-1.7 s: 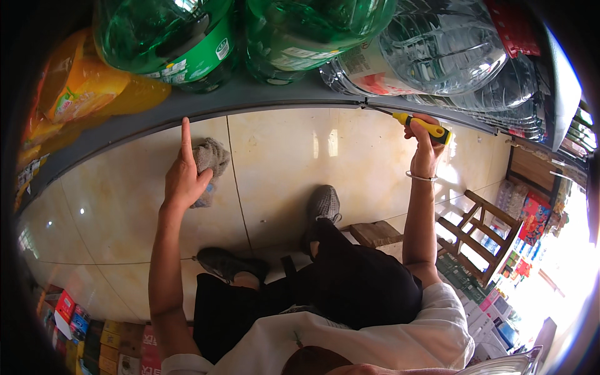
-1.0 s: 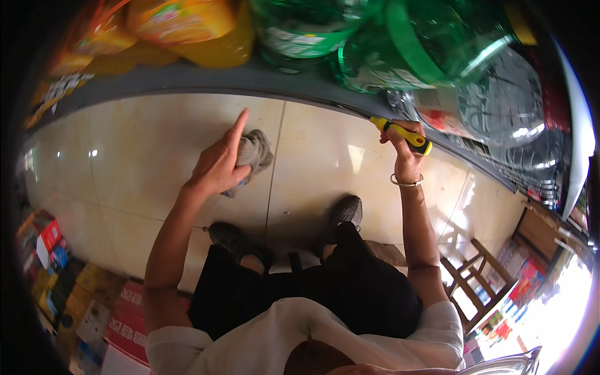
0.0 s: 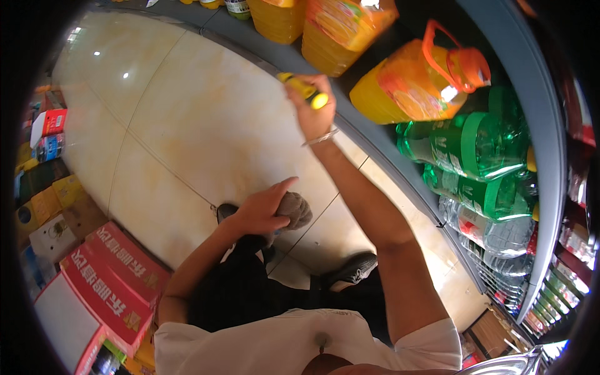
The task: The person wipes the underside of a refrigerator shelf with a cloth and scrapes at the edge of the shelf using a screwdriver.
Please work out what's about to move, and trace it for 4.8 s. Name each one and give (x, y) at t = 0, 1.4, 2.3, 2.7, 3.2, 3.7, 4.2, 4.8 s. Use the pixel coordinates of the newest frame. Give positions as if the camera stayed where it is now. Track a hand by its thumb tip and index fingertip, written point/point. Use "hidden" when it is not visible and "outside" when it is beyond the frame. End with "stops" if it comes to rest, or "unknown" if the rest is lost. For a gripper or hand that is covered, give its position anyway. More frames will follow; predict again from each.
gray cloth: (292, 211) (221, 180) (242, 165) (251, 156) (263, 112) (244, 146) (235, 185) (229, 180)
yellow and black screwdriver: (289, 80) (356, 148) (346, 128) (355, 134) (363, 149) (372, 149) (382, 161) (397, 182)
left hand: (286, 219)/(294, 182) (204, 177)/(214, 165) (229, 165)/(244, 149) (240, 160)/(261, 130) (305, 118)/(332, 86) (244, 124)/(234, 102) (231, 170)/(226, 166) (225, 163)/(224, 153)
right hand: (283, 91)/(292, 81) (365, 170)/(377, 153) (353, 154)/(343, 141) (364, 161)/(364, 146) (371, 173)/(373, 160) (372, 178)/(384, 164) (393, 178)/(402, 168) (407, 198)/(406, 183)

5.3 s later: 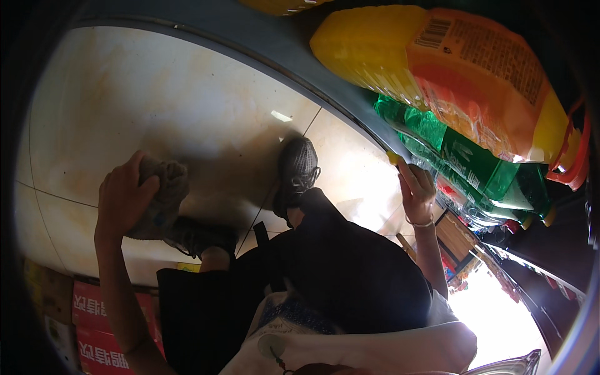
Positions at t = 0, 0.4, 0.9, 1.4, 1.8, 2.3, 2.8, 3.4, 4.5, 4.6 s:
gray cloth: (163, 193) (166, 196) (169, 192) (166, 197) (171, 195) (174, 198) (190, 179) (196, 169) (176, 143) (179, 141)
yellow and black screwdriver: (394, 158) (310, 88) (207, 54) (334, 159) (404, 191) (406, 179) (375, 142) (174, 23) (155, 32) (154, 36)
left hand: (150, 179)/(144, 160) (155, 183)/(145, 166) (161, 183)/(151, 171) (154, 185)/(151, 167) (158, 181)/(153, 159) (165, 185)/(158, 167) (186, 176)/(174, 163) (190, 168)/(180, 157) (171, 118)/(156, 111) (173, 113)/(158, 107)
right hand: (402, 172)/(401, 159) (338, 114)/(322, 90) (245, 93)/(214, 71) (344, 179)/(348, 156) (406, 206)/(412, 193) (409, 194)/(414, 182) (383, 156)/(385, 135) (202, 53)/(179, 28) (198, 53)/(167, 33) (197, 55)/(165, 34)

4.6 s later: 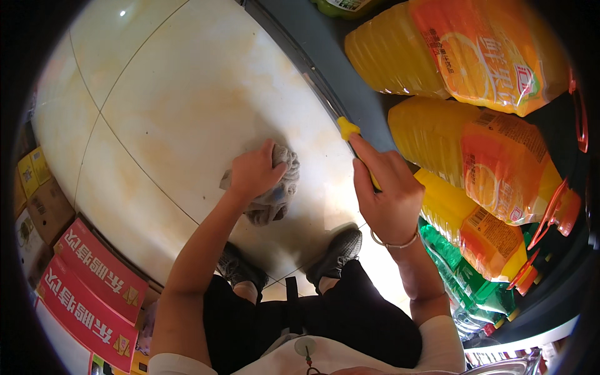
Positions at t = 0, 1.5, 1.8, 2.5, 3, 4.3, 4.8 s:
yellow and black screwdriver: (348, 128) (355, 200) (337, 215) (406, 254) (408, 243) (406, 232) (367, 147)
left hand: (283, 163)/(270, 149) (281, 153)/(268, 138) (281, 154)/(269, 138) (278, 153)/(266, 136) (276, 150)/(264, 131) (276, 149)/(263, 132) (282, 155)/(268, 138)
right hand: (366, 165)/(361, 140) (361, 220)/(363, 202) (353, 231)/(348, 218) (408, 272)/(413, 260) (410, 262)/(414, 249) (409, 250)/(415, 236) (376, 171)/(382, 151)

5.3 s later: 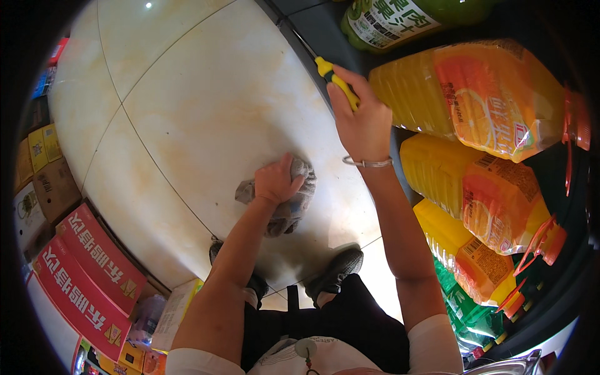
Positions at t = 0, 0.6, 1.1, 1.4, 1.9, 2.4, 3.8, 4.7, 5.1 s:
yellow and black screwdriver: (324, 67) (332, 83) (319, 33) (277, 102) (372, 161) (366, 143) (374, 165) (368, 158) (361, 155)
right hand: (333, 89)/(339, 74) (340, 111)/(346, 90) (315, 68)/(319, 44) (300, 132)/(294, 104) (382, 190)/(385, 171) (374, 171)/(377, 151) (380, 194)/(383, 176) (364, 186)/(379, 171) (358, 187)/(372, 171)

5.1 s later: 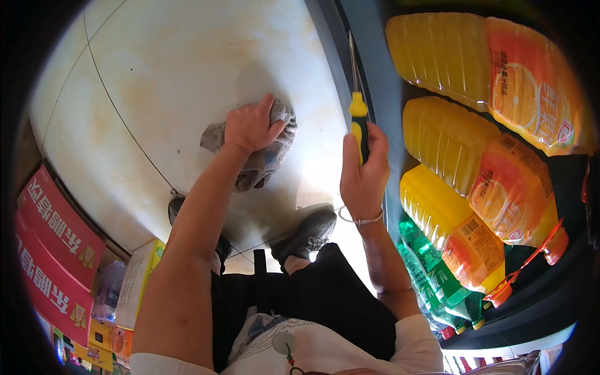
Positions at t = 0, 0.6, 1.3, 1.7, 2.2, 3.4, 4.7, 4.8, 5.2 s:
yellow and black screwdriver: (358, 106) (372, 124) (358, 59) (345, 120) (379, 111) (389, 117) (375, 115) (368, 88) (388, 140)
right hand: (350, 141)/(368, 127) (377, 151)/(359, 144) (373, 91)/(356, 84) (348, 158)/(360, 130) (378, 143)/(393, 121) (400, 152)/(401, 128) (383, 151)/(382, 121) (378, 128)/(376, 95) (399, 166)/(406, 138)

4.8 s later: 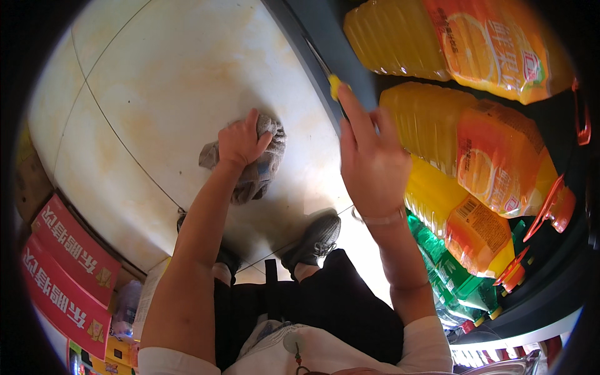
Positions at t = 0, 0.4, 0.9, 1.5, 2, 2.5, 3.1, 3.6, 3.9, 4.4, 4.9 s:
yellow and black screwdriver: (336, 86) (364, 133) (364, 124) (354, 118) (340, 92) (342, 99) (302, 116) (346, 108) (325, 65) (346, 108) (348, 105)
right hand: (354, 123)/(344, 91) (380, 157)/(381, 127) (370, 162)/(375, 135) (363, 149)/(367, 126) (354, 129)/(357, 102) (352, 131)/(356, 102) (328, 152)/(318, 124) (359, 139)/(361, 117) (338, 107)/(330, 88) (362, 144)/(365, 121) (362, 137)/(365, 116)

